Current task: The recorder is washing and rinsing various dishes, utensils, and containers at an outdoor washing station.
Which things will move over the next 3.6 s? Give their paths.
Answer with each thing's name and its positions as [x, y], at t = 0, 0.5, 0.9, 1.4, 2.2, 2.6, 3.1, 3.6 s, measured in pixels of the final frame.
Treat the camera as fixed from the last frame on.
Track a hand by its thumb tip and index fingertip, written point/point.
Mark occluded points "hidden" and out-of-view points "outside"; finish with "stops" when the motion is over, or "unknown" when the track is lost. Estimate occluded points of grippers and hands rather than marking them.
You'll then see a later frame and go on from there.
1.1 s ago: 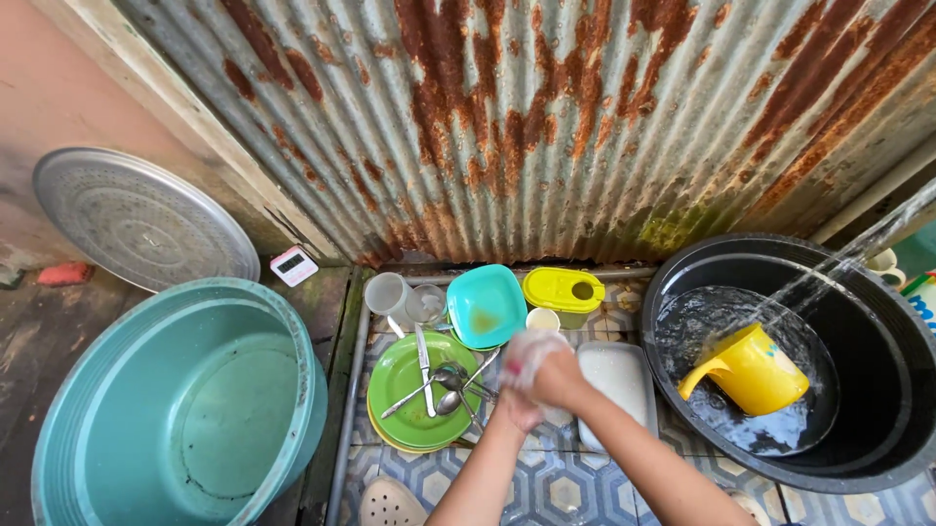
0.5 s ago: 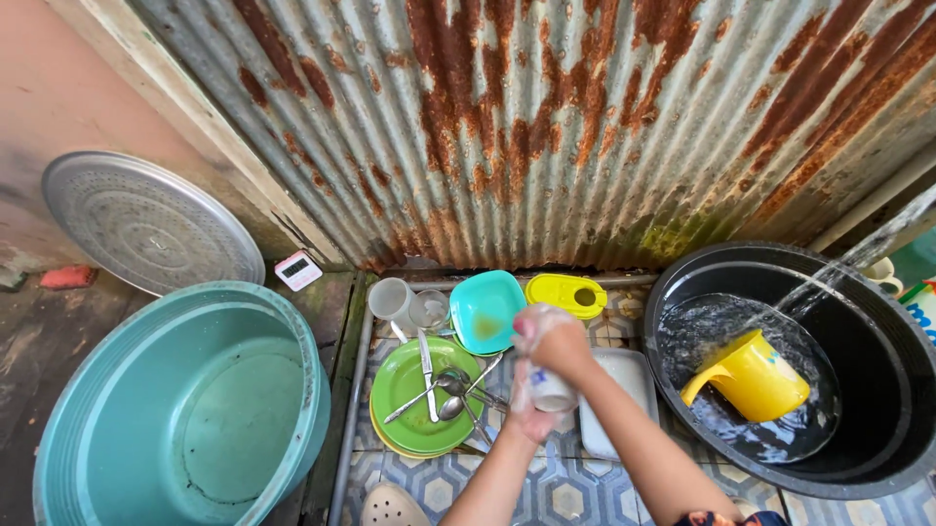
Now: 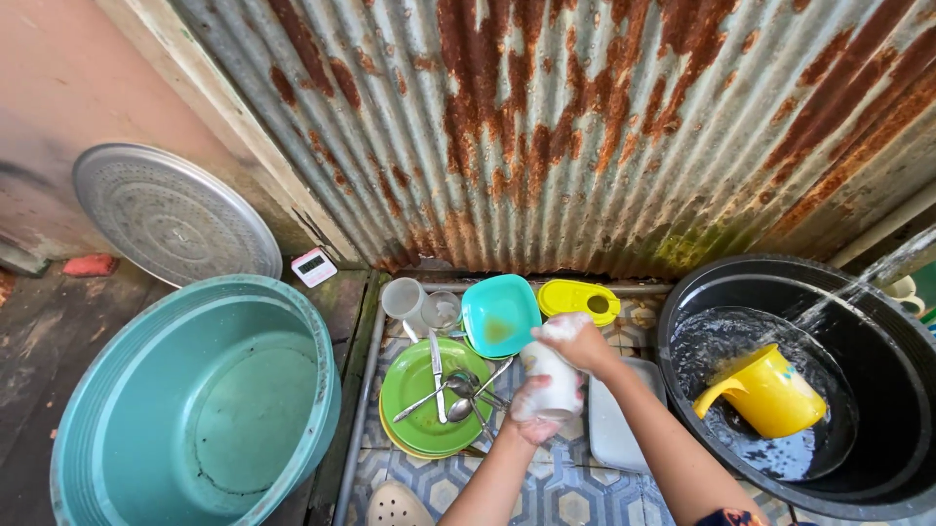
white cup with blue print: [550, 381] [561, 393] [534, 373] [531, 377] [529, 381] [530, 379] [528, 380] [560, 395]
soapy pink sponge: [556, 330] [546, 333] [567, 376] [552, 387] [552, 402] [558, 403] [555, 406] [566, 335]
left hand: [548, 381]/[568, 365] [575, 386]/[574, 372] [521, 350]/[533, 343] [514, 348]/[518, 351] [516, 355]/[522, 350] [510, 357]/[522, 348] [508, 354]/[515, 356] [532, 350]/[587, 374]
right hand: [533, 343]/[538, 344] [527, 342]/[540, 340] [542, 338]/[542, 365] [521, 393]/[517, 376] [542, 378]/[527, 369] [537, 373]/[530, 367] [524, 407]/[524, 386] [544, 364]/[550, 345]

